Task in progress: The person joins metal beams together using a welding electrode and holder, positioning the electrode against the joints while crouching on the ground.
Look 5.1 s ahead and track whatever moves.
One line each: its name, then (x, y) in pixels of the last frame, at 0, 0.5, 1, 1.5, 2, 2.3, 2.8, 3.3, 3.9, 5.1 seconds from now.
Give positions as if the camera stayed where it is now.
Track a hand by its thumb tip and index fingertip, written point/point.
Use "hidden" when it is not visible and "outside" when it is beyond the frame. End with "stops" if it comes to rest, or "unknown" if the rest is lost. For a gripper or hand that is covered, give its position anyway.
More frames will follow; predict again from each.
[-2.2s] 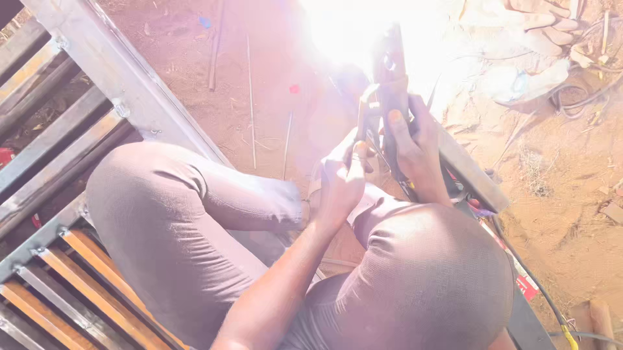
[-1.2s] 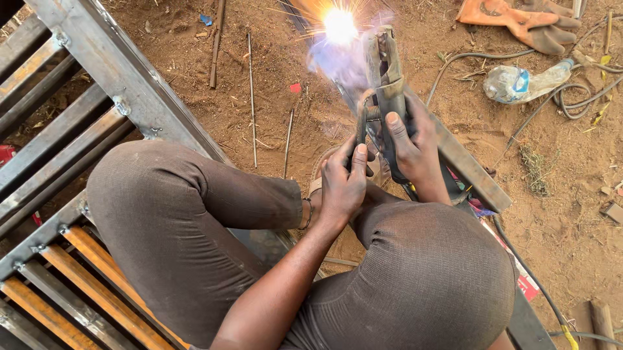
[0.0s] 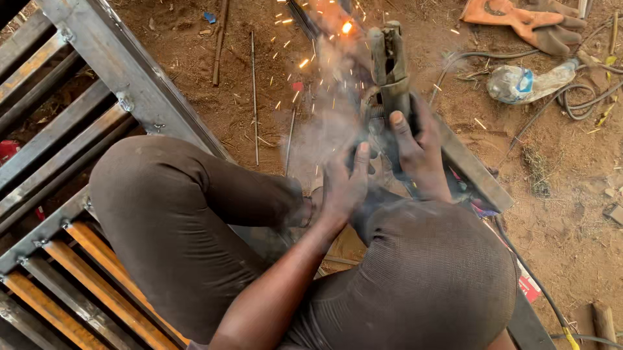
welding electrode holder with electrode: (392, 94) (388, 94) (386, 97) (387, 98) (387, 98) (382, 98) (405, 103) (559, 139) (527, 146) (603, 232)
square steel tube with rusty end: (454, 151) (454, 151) (454, 151) (454, 151) (454, 151) (454, 151) (454, 151) (416, 110) (403, 116) (403, 111)
left hand: (366, 148)/(368, 146) (367, 144)/(370, 135) (366, 146)/(366, 133) (364, 146)/(371, 136) (363, 148)/(364, 134) (362, 146)/(363, 137) (362, 142)/(362, 124) (433, 134)/(448, 128) (421, 161)/(436, 143) (422, 149)/(451, 128)
right hand: (394, 114)/(400, 90) (388, 112)/(391, 94) (388, 112)/(391, 93) (387, 115)/(388, 100) (389, 116)/(388, 104) (384, 114)/(387, 102) (402, 123)/(410, 104) (545, 170)/(551, 136) (515, 170)/(519, 149) (544, 225)/(571, 214)

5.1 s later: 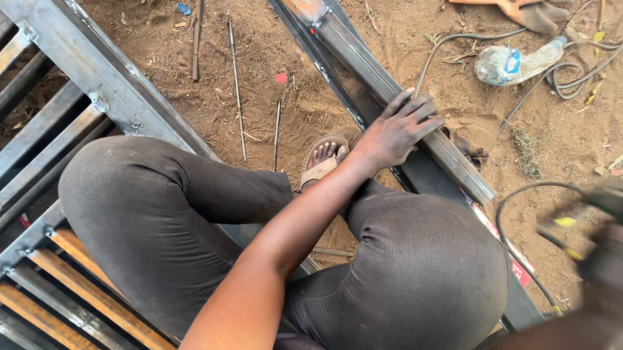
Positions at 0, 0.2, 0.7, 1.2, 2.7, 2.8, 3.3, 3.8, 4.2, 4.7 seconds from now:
welding electrode holder with electrode: (602, 226) (451, 119) (360, 92) (436, 66) (372, 55) (373, 56) (372, 59) (372, 62) (373, 66) (380, 66)
square steel tube with rusty end: (394, 100) (434, 147) stops
left hand: (417, 140)/(446, 117) (402, 144)/(409, 115) (346, 129)/(348, 113) (404, 150)/(390, 104) (355, 115)/(346, 91) (357, 115)/(344, 92) (357, 116)/(344, 92) (351, 124)/(346, 97) stops
right hand: (540, 218)/(568, 207) (447, 158)/(467, 131) (362, 121)/(376, 80) (452, 80)/(428, 57) (378, 75)/(384, 48) (377, 74)/(386, 43) (377, 76)/(382, 47) (378, 83)/(375, 67) (376, 81)/(382, 53) (384, 83)/(390, 55)

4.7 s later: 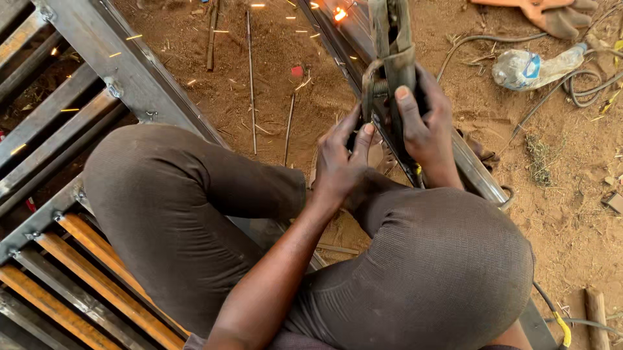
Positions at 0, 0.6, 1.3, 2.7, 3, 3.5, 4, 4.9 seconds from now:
welding electrode holder with electrode: (397, 72) (390, 73) (391, 73) (365, 82) (403, 70) (401, 70) (403, 74) (385, 70)
left hand: (370, 126)/(360, 100) (369, 126)/(357, 104) (365, 130)/(355, 107) (365, 131)/(346, 106) (378, 135)/(360, 97) (373, 132)/(360, 96) (379, 138)/(364, 103) (367, 123)/(354, 100)
right hand: (402, 88)/(405, 62) (396, 92)/(399, 66) (395, 96)/(396, 71) (369, 106)/(387, 70) (410, 83)/(397, 73) (402, 85)/(401, 68) (409, 86)/(399, 74) (386, 85)/(396, 62)

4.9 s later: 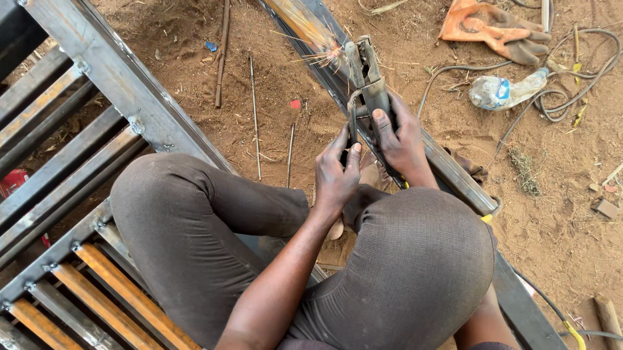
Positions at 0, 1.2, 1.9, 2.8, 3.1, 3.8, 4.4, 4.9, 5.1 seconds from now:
welding electrode holder with electrode: (373, 97) (385, 94) (388, 92) (385, 98) (387, 93) (390, 91) (386, 95) stops
left hand: (358, 145)/(346, 124) (365, 148)/(352, 126) (372, 147)/(358, 128) (372, 144)/(357, 123) (368, 141)/(357, 121) (366, 144)/(361, 120) (366, 145)/(357, 123) (365, 146)/(354, 123) (364, 144)/(352, 123)
right hand: (374, 110)/(383, 89) (387, 105)/(384, 92) (389, 102)/(395, 88) (390, 108)/(395, 89) (390, 106)/(397, 88) (393, 110)/(393, 93) (388, 108)/(390, 93) (385, 109)/(389, 92) (382, 108)/(389, 92)

